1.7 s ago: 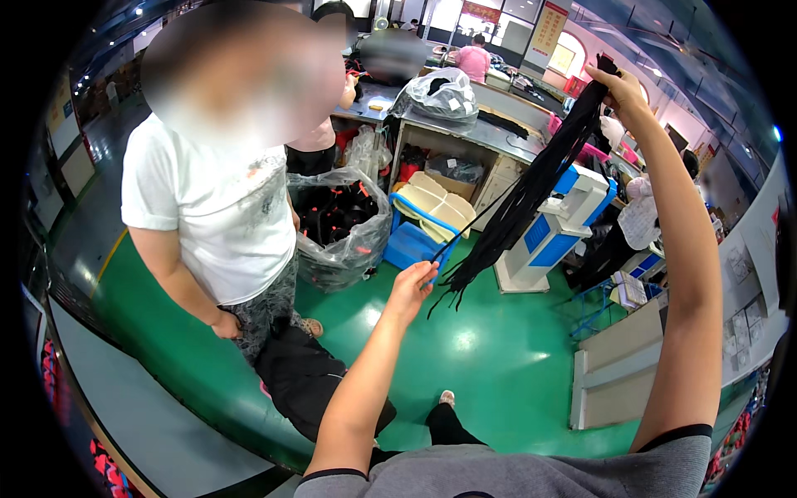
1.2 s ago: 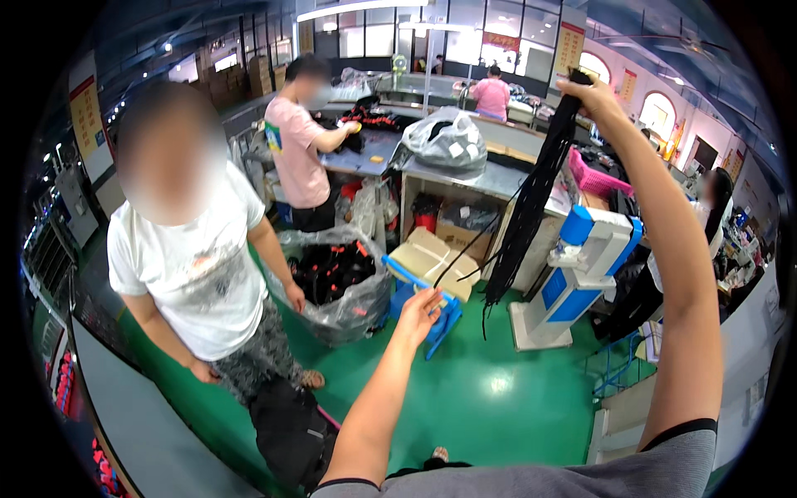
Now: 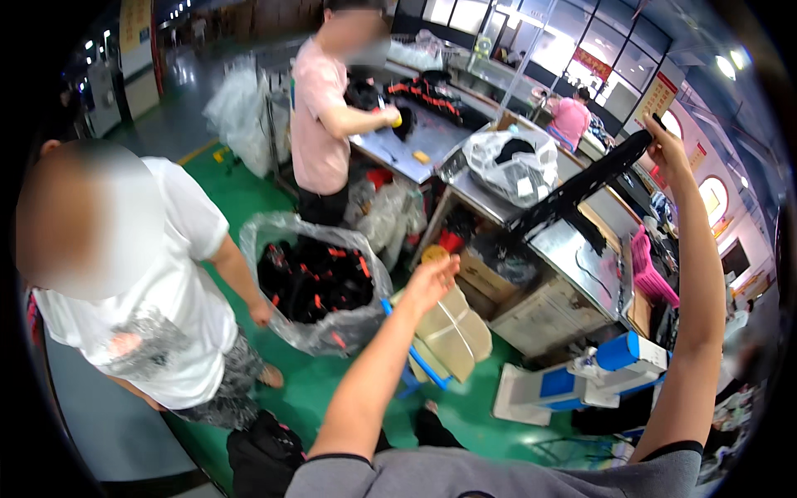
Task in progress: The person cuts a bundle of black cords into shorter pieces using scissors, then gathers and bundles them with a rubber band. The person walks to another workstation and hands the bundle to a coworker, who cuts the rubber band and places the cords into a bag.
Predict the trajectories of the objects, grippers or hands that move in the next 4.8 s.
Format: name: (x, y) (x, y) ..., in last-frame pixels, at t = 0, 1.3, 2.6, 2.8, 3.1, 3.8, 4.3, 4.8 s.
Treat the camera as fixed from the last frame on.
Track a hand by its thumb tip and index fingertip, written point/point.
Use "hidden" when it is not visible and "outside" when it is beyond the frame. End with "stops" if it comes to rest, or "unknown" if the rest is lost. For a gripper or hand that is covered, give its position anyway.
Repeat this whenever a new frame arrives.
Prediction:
bundle of long black cords: (583, 184) (618, 183) (618, 164) (616, 185) (608, 172) (620, 168) (616, 165) (609, 163)
left hand: (446, 258)/(453, 257) (554, 251)/(556, 252) (563, 231)/(569, 231) (521, 273)/(523, 271) (533, 265)/(523, 242) (544, 235)/(541, 219) (471, 323)/(470, 317) (463, 331)/(463, 325)
right hand: (646, 116)/(650, 129) (678, 105)/(679, 113) (647, 84)/(659, 81) (659, 81)/(673, 81) (652, 62)/(667, 68) (668, 64)/(682, 74) (652, 85)/(664, 90) (646, 86)/(657, 94)

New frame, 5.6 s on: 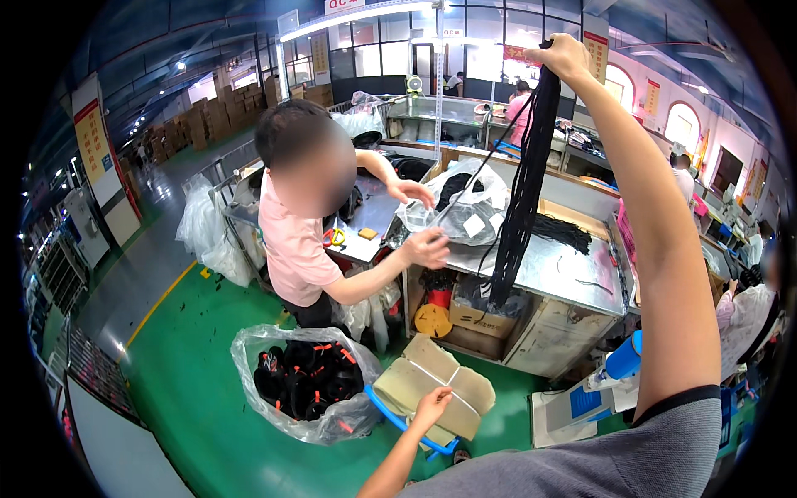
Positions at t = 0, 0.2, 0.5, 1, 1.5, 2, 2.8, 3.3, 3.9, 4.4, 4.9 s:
bundle of long black cords: (528, 181) (529, 179) (526, 173) (506, 160) (505, 147) (495, 171) (484, 188) (465, 202) (498, 197) (504, 213) (491, 211)
left hand: (451, 395)/(451, 389) (454, 396)/(454, 388) (501, 312)/(503, 300) (502, 234)/(504, 230) (478, 227)/(482, 223) (451, 241)/(457, 235) (453, 325)/(460, 320) (435, 354)/(442, 350) (442, 373)/(448, 369) (439, 378)/(443, 373) (476, 244)/(419, 207)
right hand: (528, 52)/(548, 54) (525, 53)/(545, 53) (516, 50)/(538, 51) (495, 47)/(518, 44) (493, 56)/(514, 54) (487, 74)/(507, 71) (481, 89)/(499, 90) (464, 106)/(479, 107) (491, 109)/(508, 114) (497, 126)/(514, 130) (478, 124)/(498, 124)

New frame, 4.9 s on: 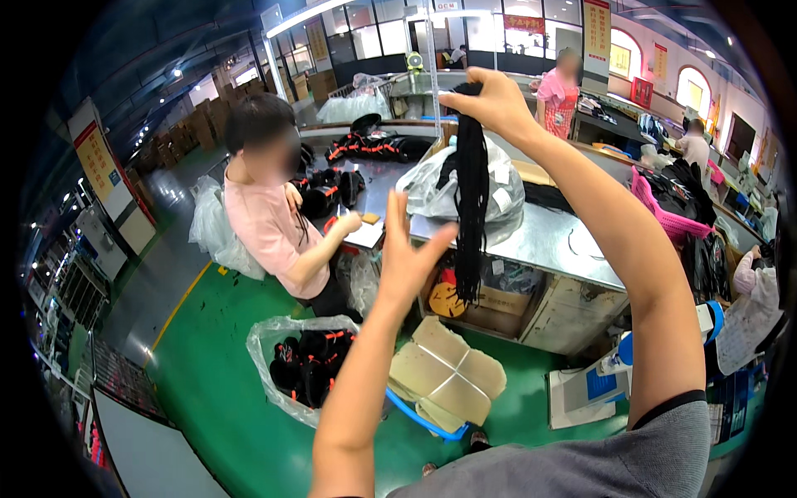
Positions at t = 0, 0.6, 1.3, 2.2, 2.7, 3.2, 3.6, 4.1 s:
bundle of long black cords: (472, 193) (440, 205) (436, 229) (455, 241) (464, 237) (465, 207) (463, 195) (465, 187)
left hand: (453, 232)/(395, 195) (445, 298)/(446, 303) (443, 351)/(443, 353) (417, 350)/(414, 354) (423, 331)/(420, 335) (422, 314)/(427, 312) (418, 326)/(427, 326) (422, 340)/(430, 339)
right hand: (446, 99)/(473, 95) (428, 77)/(441, 73) (429, 75)/(441, 75) (476, 111)/(491, 117) (508, 111)/(518, 115) (512, 97)/(524, 102) (508, 84)/(524, 91) (506, 84)/(522, 91)

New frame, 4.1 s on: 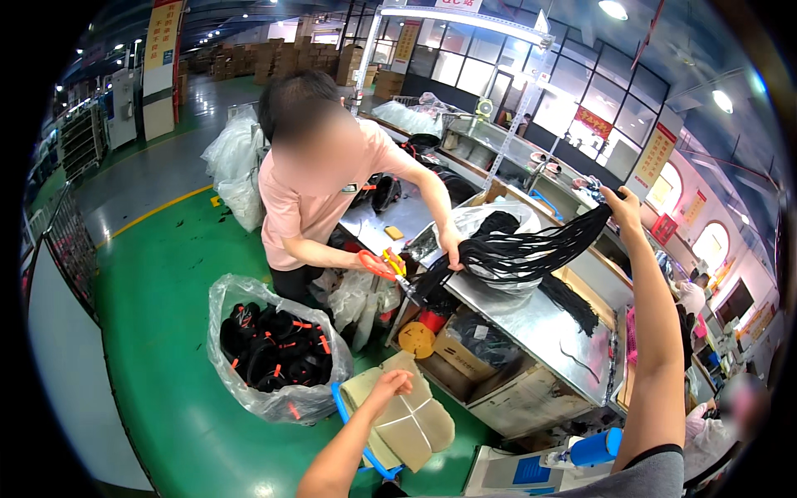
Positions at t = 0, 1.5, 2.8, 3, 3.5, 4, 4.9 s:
bundle of long black cords: (519, 254) (542, 331) (456, 394) (459, 396) (543, 358) (582, 281) (569, 288)
left hand: (405, 375)/(412, 376) (415, 392)/(418, 387) (468, 331)/(475, 332) (422, 320)/(431, 324) (504, 309)/(507, 313) (566, 239)/(564, 244) (523, 327)/(521, 330)
right hand: (602, 186)/(609, 198) (565, 286)/(579, 284) (470, 447)/(466, 435) (494, 442)/(492, 430) (591, 389)/(589, 383) (616, 318)/(618, 312) (559, 362)/(561, 359)

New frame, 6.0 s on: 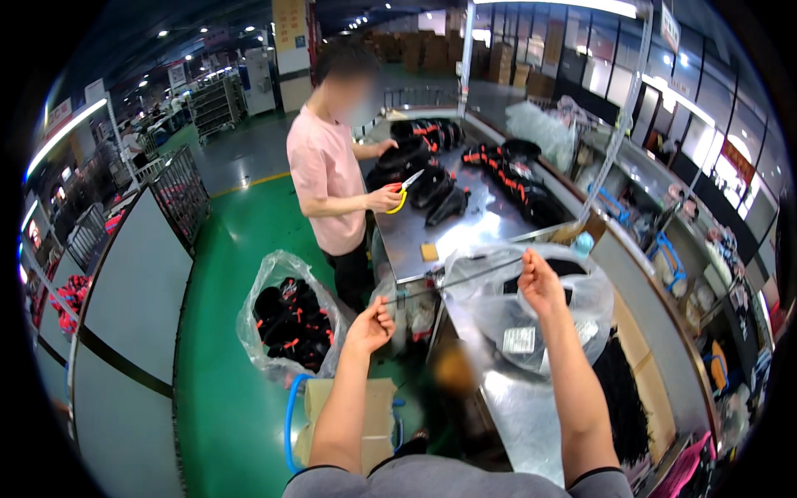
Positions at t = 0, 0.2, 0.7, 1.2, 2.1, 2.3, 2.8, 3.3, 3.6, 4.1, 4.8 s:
single short black cord: (455, 283) (444, 263) (433, 270) (444, 274) (456, 316) (457, 343) (449, 451) (443, 437) (423, 455) (440, 461) (445, 441)
left hand: (377, 296)/(384, 299) (355, 288)/(363, 287) (351, 299)/(357, 292) (355, 288)/(363, 284) (440, 287)/(441, 275) (456, 321)/(460, 311) (455, 434)/(453, 435) (427, 416)/(428, 418) (401, 447)/(399, 449) (414, 455)/(411, 457) (419, 429)/(418, 430)
right hand: (536, 257)/(530, 250) (536, 232)/(532, 224) (522, 249)/(517, 236) (534, 249)/(527, 249) (462, 277)/(459, 279) (461, 321)/(459, 324) (454, 450)/(454, 440) (446, 456)/(445, 459) (443, 471)/(443, 472) (458, 470)/(456, 471) (460, 449)/(462, 453)

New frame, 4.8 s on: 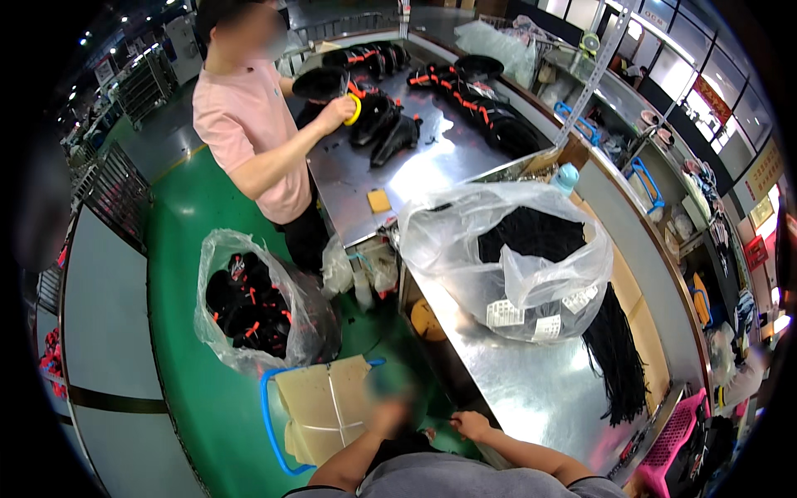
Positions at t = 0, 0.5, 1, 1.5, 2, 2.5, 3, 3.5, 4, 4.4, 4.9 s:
single short black cord: (433, 417) (415, 388) (446, 366) (493, 330) (389, 286) (392, 279) (401, 302) (398, 267) (386, 217) (462, 379) (464, 384)
left hand: (403, 402)/(403, 404) (393, 352)/(394, 353) (413, 332)/(408, 341) (480, 319)/(482, 319) (371, 268)/(377, 269) (372, 258)/(378, 258) (384, 281)/(389, 283) (372, 244)/(379, 245) (322, 201)/(328, 205) (469, 379)/(470, 377) (445, 363)/(447, 361)
right hand: (451, 422)/(454, 425) (437, 406)/(435, 398) (516, 378)/(513, 361) (615, 391)/(615, 382) (607, 360)/(607, 352) (621, 330)/(621, 322) (596, 330)/(594, 323) (626, 298)/(618, 262) (605, 329)/(599, 305) (482, 370)/(467, 359) (481, 388)/(471, 386)

